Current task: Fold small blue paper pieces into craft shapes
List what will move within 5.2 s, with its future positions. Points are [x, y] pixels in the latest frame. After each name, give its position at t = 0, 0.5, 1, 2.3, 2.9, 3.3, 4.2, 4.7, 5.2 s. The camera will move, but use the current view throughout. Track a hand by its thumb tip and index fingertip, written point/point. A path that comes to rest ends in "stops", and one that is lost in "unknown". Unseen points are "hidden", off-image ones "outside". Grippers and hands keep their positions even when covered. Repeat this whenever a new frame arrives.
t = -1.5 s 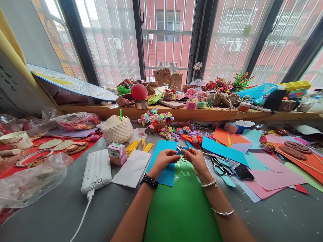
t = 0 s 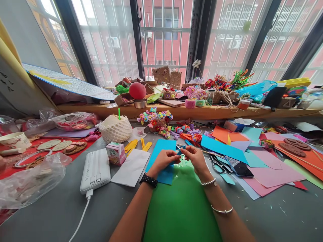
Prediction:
small folded blue paper strip: [179, 153] [180, 152] [176, 156] [192, 143] stops
creased blue paper sheet: [162, 163] [162, 163] [162, 163] [165, 153] [188, 142] [178, 144] [175, 146] [182, 155] [183, 155]
left hand: [182, 157]/[180, 159] [183, 156]/[179, 159] [177, 156]/[174, 159] [158, 142]/[159, 141] [170, 147]/[169, 147] [172, 146]/[170, 141] [170, 144]/[169, 144] [176, 151]/[176, 151] [175, 150]/[174, 149]
right hand: [182, 150]/[184, 151] [182, 150]/[185, 154] [178, 156]/[178, 156] [195, 143]/[197, 140] [197, 142]/[200, 153] [196, 149]/[189, 135] [190, 151]/[182, 139] [186, 147]/[185, 144] [188, 146]/[186, 147]

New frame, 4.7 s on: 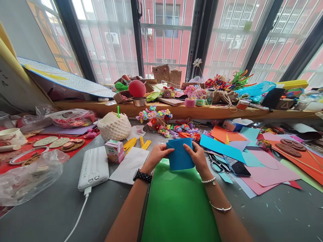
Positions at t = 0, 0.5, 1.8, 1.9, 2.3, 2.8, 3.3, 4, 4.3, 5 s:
creased blue paper sheet: [181, 154] [182, 153] [181, 153] [181, 153] [180, 153] [181, 154] [180, 155] [180, 171] [177, 175] [178, 175]
left hand: [175, 150]/[175, 150] [174, 148]/[173, 147] [174, 149]/[174, 146] [174, 150]/[174, 146] [173, 149]/[171, 147] [174, 149]/[172, 148] [171, 146]/[168, 146] [176, 154]/[176, 156] stops
right hand: [185, 145]/[184, 143] [187, 145]/[185, 146] [186, 145]/[185, 145] [186, 145]/[184, 145] [187, 145]/[187, 144] [188, 146]/[188, 146] [187, 146]/[188, 147] [182, 154]/[182, 156] [179, 156]/[179, 159] [179, 156]/[178, 159]

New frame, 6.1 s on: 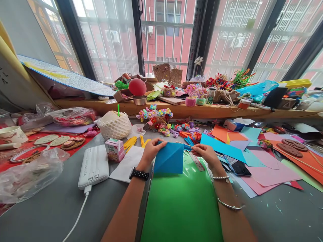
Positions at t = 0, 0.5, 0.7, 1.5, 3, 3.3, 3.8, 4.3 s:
creased blue paper sheet: [170, 159] [178, 168] [180, 167] [178, 172] [173, 165] [176, 169] [180, 166] [179, 173]
left hand: [169, 143]/[167, 146] [175, 149]/[175, 151] [172, 148]/[172, 151] [175, 154]/[177, 156] [171, 149]/[172, 150] [175, 151]/[176, 153] [167, 145]/[168, 147] [177, 153]/[176, 155]
right hand: [191, 147]/[190, 149] [182, 152]/[182, 154] [184, 151]/[184, 154] [182, 155]/[181, 158] [185, 151]/[184, 153] [183, 151]/[181, 151] [184, 151]/[183, 153] [181, 153]/[180, 155]

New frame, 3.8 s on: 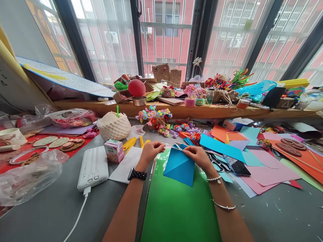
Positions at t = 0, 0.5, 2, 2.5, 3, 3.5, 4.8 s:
creased blue paper sheet: [180, 167] [178, 173] [174, 167] [176, 171] [177, 171] [175, 164] [172, 147]
left hand: [167, 145]/[167, 148] [176, 153]/[176, 156] [172, 150]/[173, 152] [174, 151]/[174, 154] [174, 151]/[175, 151] [170, 149]/[171, 151] [162, 139]/[162, 139]
right hand: [183, 151]/[182, 153] [181, 154]/[179, 156] [183, 153]/[182, 155] [179, 153]/[178, 155] [181, 154]/[179, 156] [189, 147]/[188, 149] [194, 142]/[191, 144]

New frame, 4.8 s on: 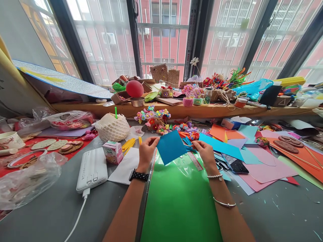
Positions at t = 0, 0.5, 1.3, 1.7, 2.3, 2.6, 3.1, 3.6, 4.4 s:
creased blue paper sheet: [171, 147] [176, 143] [174, 147] [176, 144] [174, 147] [175, 149] [177, 153] [174, 149] [181, 148]
left hand: [160, 139]/[160, 139] [163, 140]/[163, 140] [166, 143]/[164, 139] [171, 146]/[165, 135] [182, 155]/[167, 135] [184, 156]/[173, 137] [184, 158]/[183, 145] [177, 150]/[177, 140] [178, 151]/[178, 137]
right hand: [192, 141]/[190, 144] [181, 148]/[185, 155] [183, 146]/[183, 150] [184, 145]/[184, 149] [180, 150]/[181, 152] [179, 150]/[179, 154] [179, 150]/[181, 157] [181, 147]/[180, 151] [185, 142]/[186, 135]

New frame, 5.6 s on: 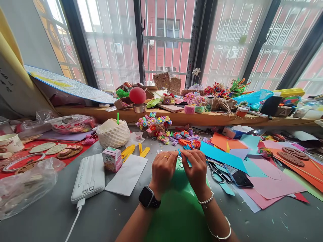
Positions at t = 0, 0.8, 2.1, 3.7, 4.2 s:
creased blue paper sheet: [180, 155] [180, 157] [174, 176] [173, 170] [173, 171]
left hand: [176, 157]/[179, 154] [178, 158]/[180, 156] [170, 160]/[171, 163] unknown
right hand: [183, 156]/[180, 153] [183, 157]/[179, 154] [193, 156]/[190, 156] [189, 154]/[188, 156] [189, 154]/[188, 157]

